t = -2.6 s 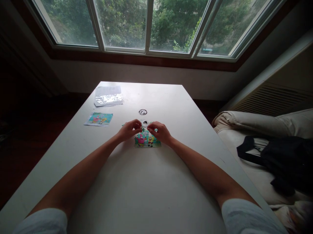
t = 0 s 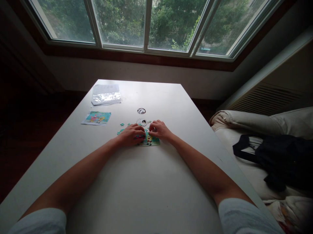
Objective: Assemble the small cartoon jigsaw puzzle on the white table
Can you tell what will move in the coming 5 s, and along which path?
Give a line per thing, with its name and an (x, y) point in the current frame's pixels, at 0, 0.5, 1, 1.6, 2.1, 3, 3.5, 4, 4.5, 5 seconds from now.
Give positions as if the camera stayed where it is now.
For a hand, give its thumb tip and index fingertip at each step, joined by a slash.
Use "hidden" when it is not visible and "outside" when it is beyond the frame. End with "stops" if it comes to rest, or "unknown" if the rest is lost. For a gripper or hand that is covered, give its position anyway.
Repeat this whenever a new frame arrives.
left hand: (143, 139)/(146, 137) (143, 140)/(147, 136) (144, 140)/(148, 137) (145, 142)/(151, 140) (145, 141)/(150, 141) (141, 132)/(143, 133) (119, 113)/(125, 117) (117, 112)/(128, 117) (125, 118)/(127, 119) (125, 122)/(127, 121)
right hand: (149, 133)/(150, 132) (149, 132)/(149, 130) (156, 121)/(156, 123) (159, 119)/(159, 121) (159, 120)/(159, 122) (159, 120)/(158, 121) stops

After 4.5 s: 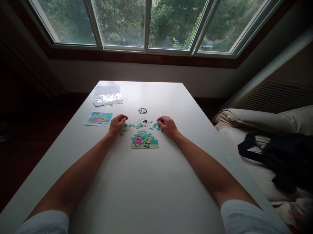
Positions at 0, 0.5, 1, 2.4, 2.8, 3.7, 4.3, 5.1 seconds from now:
small teal jigsaw piece: (134, 125) (134, 125) (134, 125) (135, 126) (136, 127) (143, 127) (148, 125) (146, 129)
left hand: (126, 119)/(128, 119) (126, 122)/(128, 121) (133, 126)/(135, 125) (135, 127)/(136, 127) (135, 130)/(136, 129) (141, 128)/(142, 127) (139, 126)/(138, 128) (143, 137)/(144, 136)
right hand: (159, 122)/(157, 122) (159, 122)/(157, 122) (159, 122)/(157, 123) (159, 122)/(157, 123) (159, 122)/(157, 123) (149, 127)/(147, 127) (150, 126)/(147, 121) (149, 129)/(147, 129)

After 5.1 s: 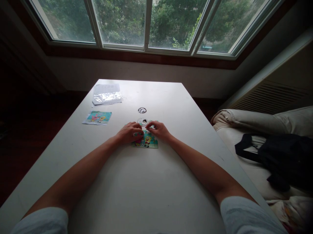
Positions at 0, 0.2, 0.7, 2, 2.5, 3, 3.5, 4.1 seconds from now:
left hand: (142, 136)/(144, 135) (142, 136)/(144, 135) (142, 136)/(144, 135) (138, 128)/(141, 125) (137, 126)/(137, 125) (136, 129)/(138, 128) stops

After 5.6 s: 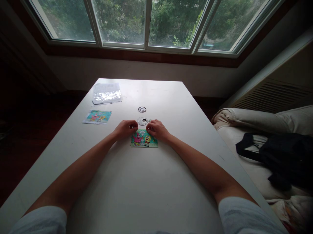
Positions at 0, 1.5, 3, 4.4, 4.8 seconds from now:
small teal jigsaw piece: (137, 127) (136, 127) (145, 123) (147, 129) (147, 130)
left hand: (137, 129)/(137, 128) (136, 127)/(137, 128) (143, 133)/(142, 132) (142, 138)/(144, 135) (142, 138)/(144, 134)
right hand: (148, 130)/(147, 130) (148, 131)/(147, 131) (150, 124)/(146, 122) (149, 129)/(149, 130) (149, 129)/(148, 130)

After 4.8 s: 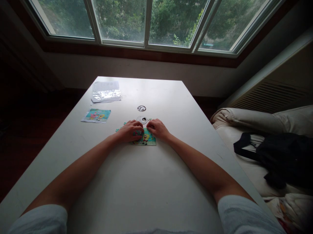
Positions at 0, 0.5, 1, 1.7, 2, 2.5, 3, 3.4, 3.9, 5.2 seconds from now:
small teal jigsaw piece: hidden (149, 126) (148, 128) (147, 128) (146, 129) (142, 127) (137, 124) (135, 125) (132, 124) (131, 121)
left hand: (141, 137)/(144, 133) (141, 137)/(144, 134) (141, 136)/(144, 133) (142, 137)/(144, 134) (141, 136)/(143, 133) (140, 127)/(141, 126) (135, 124)/(139, 122) (133, 126)/(136, 124) (131, 123)/(133, 122) (129, 121)/(132, 119)

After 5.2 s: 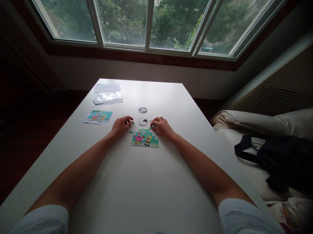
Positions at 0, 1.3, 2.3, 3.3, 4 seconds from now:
small teal jigsaw piece: (151, 125) (143, 127) (139, 130) (143, 125) (143, 131)
left hand: (131, 123)/(133, 121) (142, 154)/(147, 144) (142, 152)/(147, 144) (138, 141)/(142, 137) (130, 130)/(131, 128)
right hand: (152, 128)/(151, 127) (144, 127)/(142, 127) (141, 129)/(138, 130) (145, 125)/(143, 126) (143, 137)/(143, 132)

